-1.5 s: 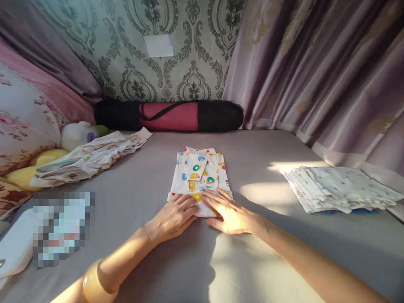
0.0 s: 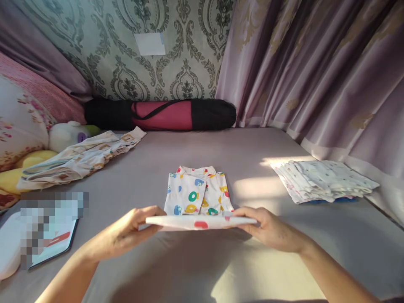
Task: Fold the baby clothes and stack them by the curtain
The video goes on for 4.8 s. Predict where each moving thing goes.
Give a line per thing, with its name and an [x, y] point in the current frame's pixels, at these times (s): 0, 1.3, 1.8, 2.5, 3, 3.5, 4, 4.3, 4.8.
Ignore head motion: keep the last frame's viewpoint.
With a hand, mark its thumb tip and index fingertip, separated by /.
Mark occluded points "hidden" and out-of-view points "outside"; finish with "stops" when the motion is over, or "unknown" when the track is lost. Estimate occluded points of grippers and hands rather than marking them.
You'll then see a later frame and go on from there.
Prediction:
white baby shirt with colorful letters: [199, 206] [197, 184] stops
left hand: [160, 227]/[168, 224] [171, 184]/[162, 182] [171, 198]/[167, 192] [192, 178]/[191, 169] [192, 178]/[189, 169] [191, 181]/[181, 169] [174, 181]/[173, 171] [170, 178]/[171, 171] [159, 174]/[163, 169]
right hand: [239, 225]/[228, 223] [228, 184]/[229, 178] [228, 195]/[227, 192] [197, 179]/[196, 168] [200, 177]/[202, 167] [209, 179]/[213, 167] [204, 178]/[205, 167] [200, 175]/[202, 165] [186, 182]/[186, 171]

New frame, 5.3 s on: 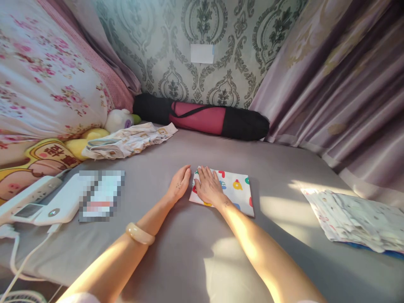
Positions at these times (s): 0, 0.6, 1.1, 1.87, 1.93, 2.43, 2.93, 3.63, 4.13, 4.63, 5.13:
white baby shirt with colorful letters: [221, 190] [222, 189] [222, 189] [220, 190] [220, 191] [219, 190] [220, 189] [231, 172] [225, 191] stops
left hand: [189, 169]/[192, 166] [188, 169]/[191, 167] [217, 184]/[219, 175] [210, 183]/[205, 171] [210, 183]/[205, 171] [207, 174]/[204, 169] [207, 176]/[205, 171] [206, 170]/[210, 167] [213, 178]/[219, 174] [221, 187]/[218, 176] [215, 181]/[209, 171]
right hand: [196, 180]/[199, 169] [189, 181]/[191, 170] [221, 186]/[221, 173] [234, 186]/[237, 176] [234, 187]/[238, 176] [240, 181]/[239, 177] unknown

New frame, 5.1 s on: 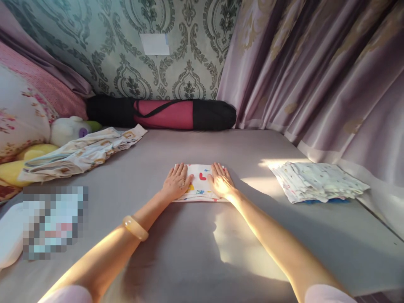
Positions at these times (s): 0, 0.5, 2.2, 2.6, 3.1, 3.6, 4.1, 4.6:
white baby shirt with colorful letters: [200, 183] [197, 182] [266, 193] hidden [359, 175] [350, 177] [336, 179] [344, 179]
left hand: [191, 176]/[185, 167] [190, 175]/[186, 166] [184, 176]/[175, 178] [210, 174]/[209, 174] [298, 169]/[295, 160] [312, 171]/[299, 161] [216, 168]/[210, 160] [208, 170]/[203, 162]
right hand: [211, 175]/[214, 166] [213, 174]/[214, 165] [222, 185]/[226, 184] [262, 185]/[261, 181] [369, 177]/[357, 164] [367, 180]/[358, 173] [332, 165]/[334, 164] [313, 161]/[314, 159]

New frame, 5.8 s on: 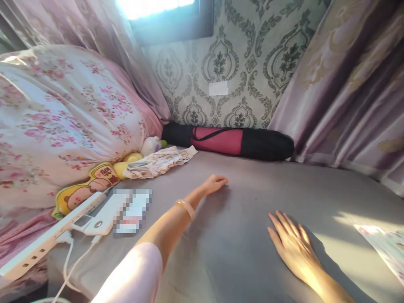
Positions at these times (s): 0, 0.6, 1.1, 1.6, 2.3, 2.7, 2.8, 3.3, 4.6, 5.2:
white baby shirt with lion print: [161, 158] [165, 157] [168, 152] [182, 139] [288, 238] [277, 231] [285, 240] [305, 276] [301, 257] [288, 194]
left hand: [225, 181]/[225, 184] [156, 166]/[154, 166] [158, 137]/[159, 140] [166, 99]/[166, 104] [278, 183]/[286, 158] [275, 215]/[284, 198] [282, 222]/[294, 207] [306, 248]/[319, 252] [244, 203]/[238, 200] [236, 126]/[238, 120]
right hand: [271, 230]/[269, 215] [270, 230]/[268, 215] [270, 230]/[268, 215] [271, 229]/[268, 215] [289, 222]/[272, 199] [363, 243]/[356, 238] [397, 260]/[381, 251] [347, 285]/[332, 271] [323, 219]/[315, 208] [399, 150]/[379, 133]

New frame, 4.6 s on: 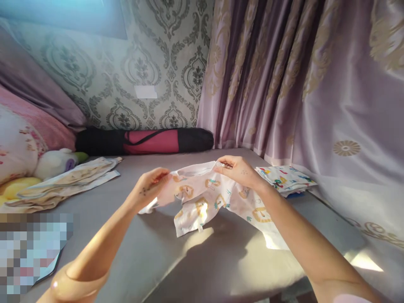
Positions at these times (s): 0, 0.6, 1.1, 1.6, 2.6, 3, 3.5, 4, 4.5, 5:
white baby shirt with lion print: [205, 192] [185, 155] [189, 163] [186, 171] [187, 165] [183, 165] [177, 174] [180, 232] [182, 220] [180, 205]
left hand: [173, 177]/[172, 179] [145, 119]/[150, 116] [151, 125]/[152, 126] [157, 132]/[156, 134] [154, 137]/[157, 135] [150, 130]/[151, 131] [79, 127]/[93, 115] [160, 181]/[158, 184] [162, 178]/[161, 182] [167, 170]/[163, 174]
right hand: [214, 169]/[213, 166] [218, 125]/[216, 120] [213, 135]/[212, 133] [214, 136]/[218, 145] [215, 139]/[212, 137] [214, 132]/[213, 128] [240, 135]/[230, 126] [201, 178]/[201, 178] [197, 177]/[198, 180] [191, 169]/[191, 169]

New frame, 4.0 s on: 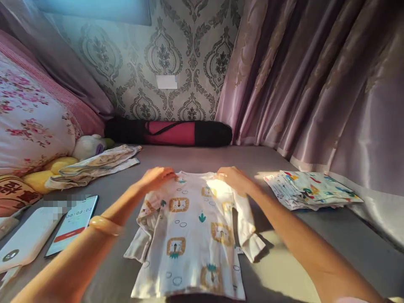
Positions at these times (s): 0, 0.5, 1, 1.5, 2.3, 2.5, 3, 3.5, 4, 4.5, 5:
white baby shirt with lion print: [191, 229] [193, 218] [193, 203] [192, 202] [193, 193] stops
left hand: [174, 174]/[173, 177] [177, 171]/[176, 175] [182, 163]/[178, 166] [183, 162]/[180, 164] [212, 170]/[215, 171] [212, 171]/[215, 171] [220, 175]/[219, 170] [221, 177]/[220, 171] [222, 179]/[219, 170] [219, 175]/[217, 168] unknown
right hand: [217, 176]/[217, 176] [212, 174]/[212, 177] [206, 165]/[206, 165] [204, 164]/[204, 165] [238, 202]/[244, 204] [248, 192]/[249, 190] [263, 173]/[256, 170] [248, 173]/[244, 170] [236, 176]/[237, 171] [246, 176]/[247, 172] [233, 205]/[237, 213]

